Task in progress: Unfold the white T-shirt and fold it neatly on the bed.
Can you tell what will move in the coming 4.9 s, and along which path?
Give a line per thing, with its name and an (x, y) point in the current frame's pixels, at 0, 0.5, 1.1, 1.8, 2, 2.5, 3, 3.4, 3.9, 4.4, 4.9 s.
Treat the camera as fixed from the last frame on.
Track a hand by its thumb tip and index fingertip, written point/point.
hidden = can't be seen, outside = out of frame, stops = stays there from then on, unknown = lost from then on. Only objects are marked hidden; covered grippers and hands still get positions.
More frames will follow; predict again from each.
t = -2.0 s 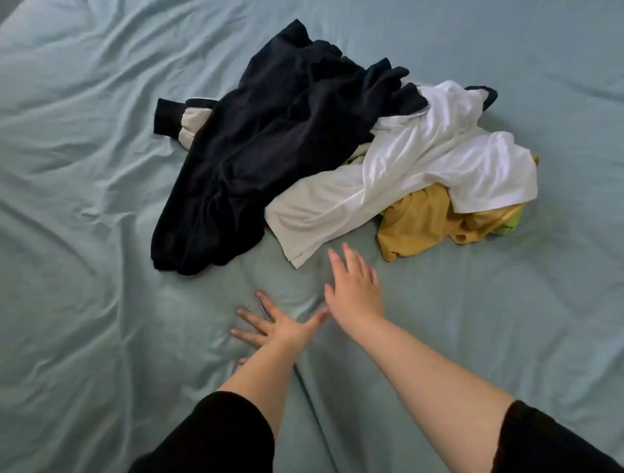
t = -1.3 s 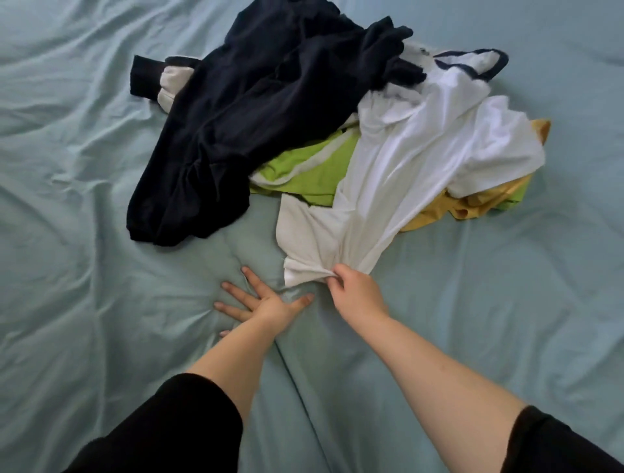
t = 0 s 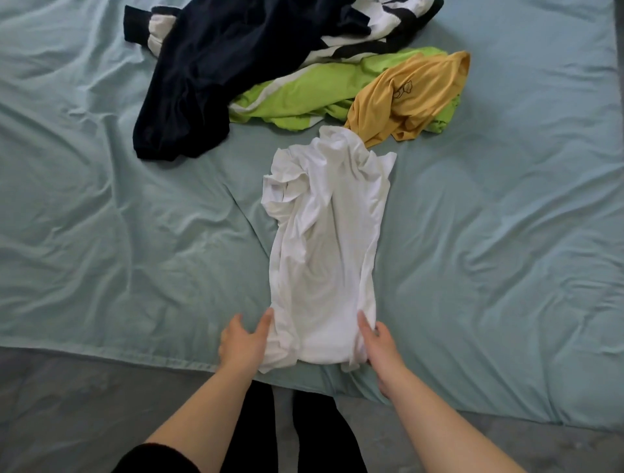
white T-shirt with red print: (325, 249) (322, 271) (322, 270) (321, 286) (319, 284) (326, 243) (326, 259) (326, 260) (328, 265) (328, 259) (330, 255)
left hand: (268, 311)/(238, 316) (254, 357)/(265, 346) (279, 244)/(274, 252) (289, 213)/(271, 185) (275, 211)/(269, 214) (257, 135)/(253, 136) (292, 286)/(293, 235) (254, 334)/(245, 329) (216, 388)/(224, 377) (212, 377)/(198, 364) (289, 366)/(292, 299)
right hand: (357, 315)/(359, 322) (374, 368)/(366, 358) (370, 250)/(376, 257) (368, 214)/(381, 204) (375, 220)/(378, 225) (414, 143)/(413, 150) (347, 271)/(359, 242) (382, 358)/(398, 351) (402, 401)/(407, 411) (402, 389)/(410, 373) (319, 371)/(340, 303)

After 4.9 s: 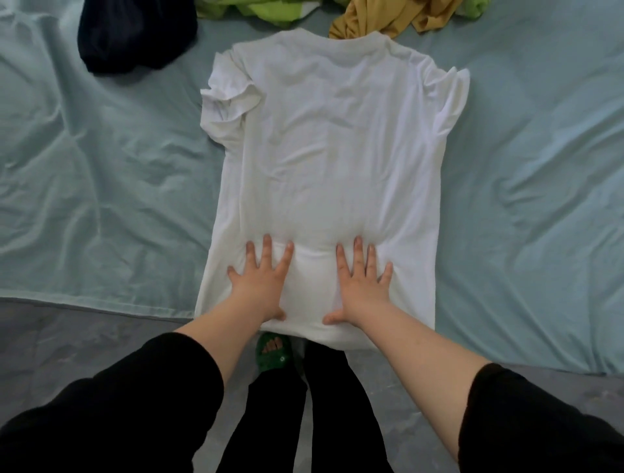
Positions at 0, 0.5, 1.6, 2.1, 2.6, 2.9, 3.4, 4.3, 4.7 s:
white T-shirt with red print: (330, 185) (330, 185) (314, 163) (318, 160) (313, 162) (306, 164) (298, 156) (321, 170) (322, 201)
left hand: (287, 314)/(288, 240) (282, 278)/(289, 238) (167, 75)/(178, 105) (159, 81)/(164, 94) (161, 87)/(165, 107) (175, 108)/(170, 115) (159, 80)/(164, 102) (239, 161)/(219, 98) (404, 184)/(370, 121)
right hand: (322, 319)/(345, 243) (313, 284)/(339, 242) (264, 183)/(278, 124) (263, 183)/(278, 123) (237, 57)/(250, 67) (218, 43)/(225, 46) (222, 73)/(225, 56) (267, 158)/(272, 141) (441, 144)/(443, 154)

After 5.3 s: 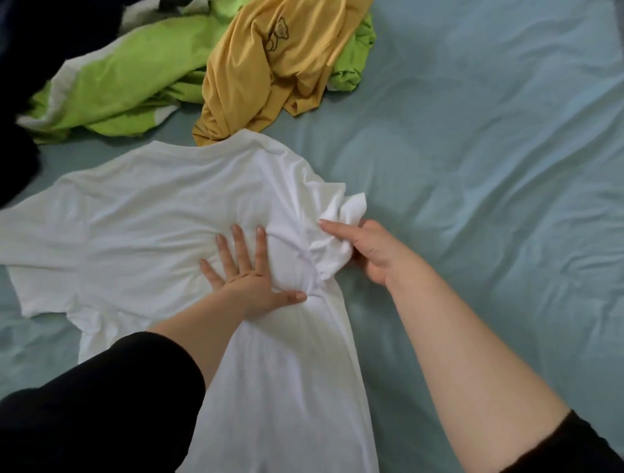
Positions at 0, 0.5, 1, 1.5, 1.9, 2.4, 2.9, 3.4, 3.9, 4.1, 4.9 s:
white T-shirt with red print: (219, 317) (220, 316) (236, 290) (225, 277) (225, 284) (231, 288) (230, 307) (227, 316) (207, 324) (201, 333) (190, 343)
left hand: (311, 292)/(254, 225) (312, 293)/(255, 224) (305, 146)/(319, 142) (276, 125)/(274, 129) (340, 222)/(330, 176) (349, 227)/(331, 181) (246, 388)/(221, 316) (89, 398)/(84, 399) (97, 472)/(100, 469) outside outside
right hand: (318, 223)/(322, 224) (375, 221)/(382, 237) (391, 200)/(392, 204) (409, 180)/(408, 181) (387, 231)/(389, 248) (379, 251)/(381, 260) (301, 359)/(299, 316) (341, 380)/(365, 364) outside outside (379, 457)/(379, 428)

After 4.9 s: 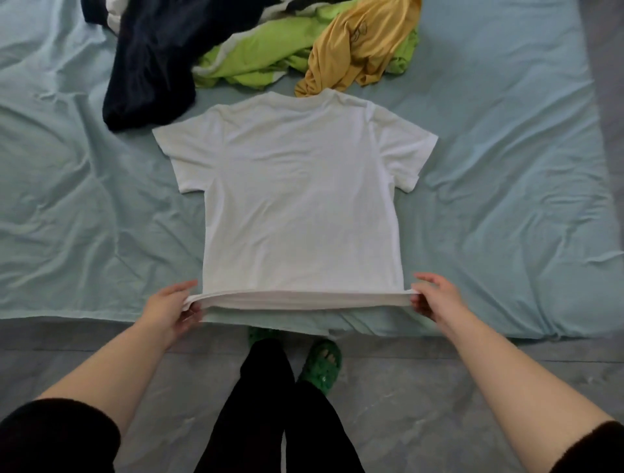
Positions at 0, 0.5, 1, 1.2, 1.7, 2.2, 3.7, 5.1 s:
white T-shirt with red print: (300, 203) (296, 185) (294, 184) (294, 171) (298, 169) (299, 161) (297, 149) (324, 189)
left hand: (187, 296)/(193, 278) (202, 211)/(194, 209) (249, 216)/(239, 217) (244, 181)/(236, 185) (238, 120)/(232, 126) (239, 98)/(236, 85) (211, 215)/(238, 187) (417, 181)/(418, 167)
right hand: (413, 287)/(413, 276) (380, 204)/(389, 195) (342, 209)/(351, 207) (345, 176)/(360, 179) (354, 120)/(358, 124) (352, 89)/(349, 82) (384, 197)/(388, 195) (402, 223)/(403, 237)

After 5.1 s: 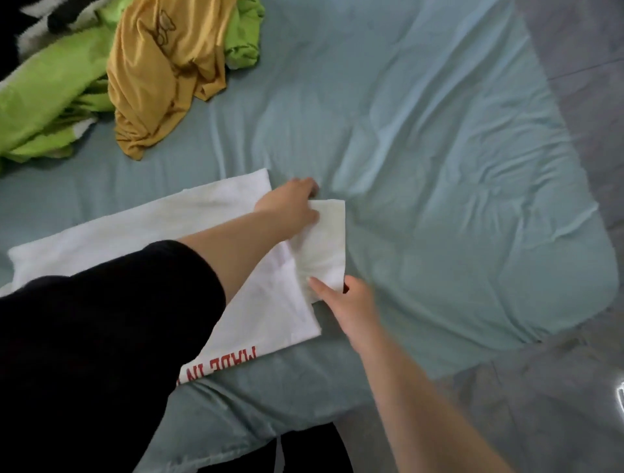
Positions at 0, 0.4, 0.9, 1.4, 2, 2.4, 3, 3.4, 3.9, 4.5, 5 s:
white T-shirt with red print: (185, 278) (200, 284) (178, 295) (165, 293) (153, 292) (153, 292) (107, 320) (67, 345) (48, 348) (80, 327) (106, 311)
left hand: (315, 211)/(314, 187) (337, 213)/(339, 209) (230, 228)/(253, 241) (251, 223)/(273, 215) (278, 277)/(269, 222) (150, 309)/(135, 277) (19, 368)/(7, 377) (11, 391)/(3, 415) outside (32, 370)/(28, 374) (63, 374)/(53, 382)
right hand: (308, 279)/(319, 292) (305, 292)/(328, 299) (306, 294)/(321, 292) (331, 329)/(315, 315) (303, 343)/(308, 314) (183, 309)/(182, 302) outside outside outside (21, 323)/(39, 331) (21, 339)/(78, 300)

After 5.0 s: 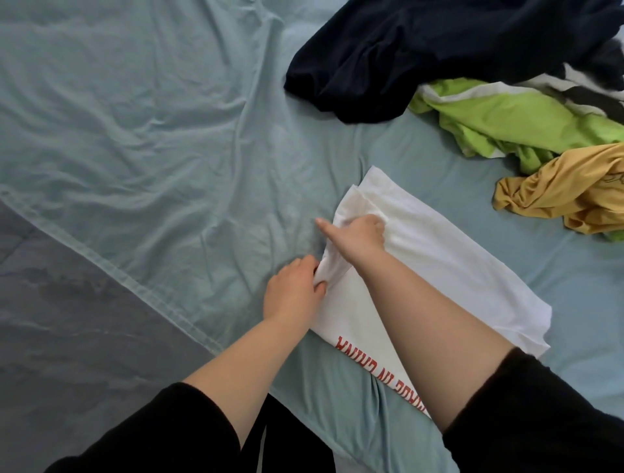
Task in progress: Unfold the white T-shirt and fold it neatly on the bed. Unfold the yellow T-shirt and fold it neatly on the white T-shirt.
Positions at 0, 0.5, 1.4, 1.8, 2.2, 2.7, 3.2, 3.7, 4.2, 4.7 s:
white T-shirt with red print: (424, 297) (461, 325) (489, 354) (480, 350) (488, 353) (488, 353) (541, 379) (579, 341) (574, 337) (574, 337)
left hand: (323, 278)/(314, 276) (370, 321)/(373, 310) (504, 377)/(506, 365) (483, 348)/(500, 284) (486, 318)/(495, 281) (474, 351)/(451, 299) (547, 332)/(558, 321) (555, 313)/(563, 283) (504, 322)/(502, 269) (494, 295)/(448, 225)
right hand: (317, 220)/(353, 230) (412, 262)/(408, 256) (547, 341)/(537, 352) (548, 331)/(550, 317) (495, 322)/(515, 298) (497, 389)/(519, 376) (562, 378)/(558, 389) (611, 371)/(616, 361) (584, 388)/(598, 363) (527, 229)/(557, 189)

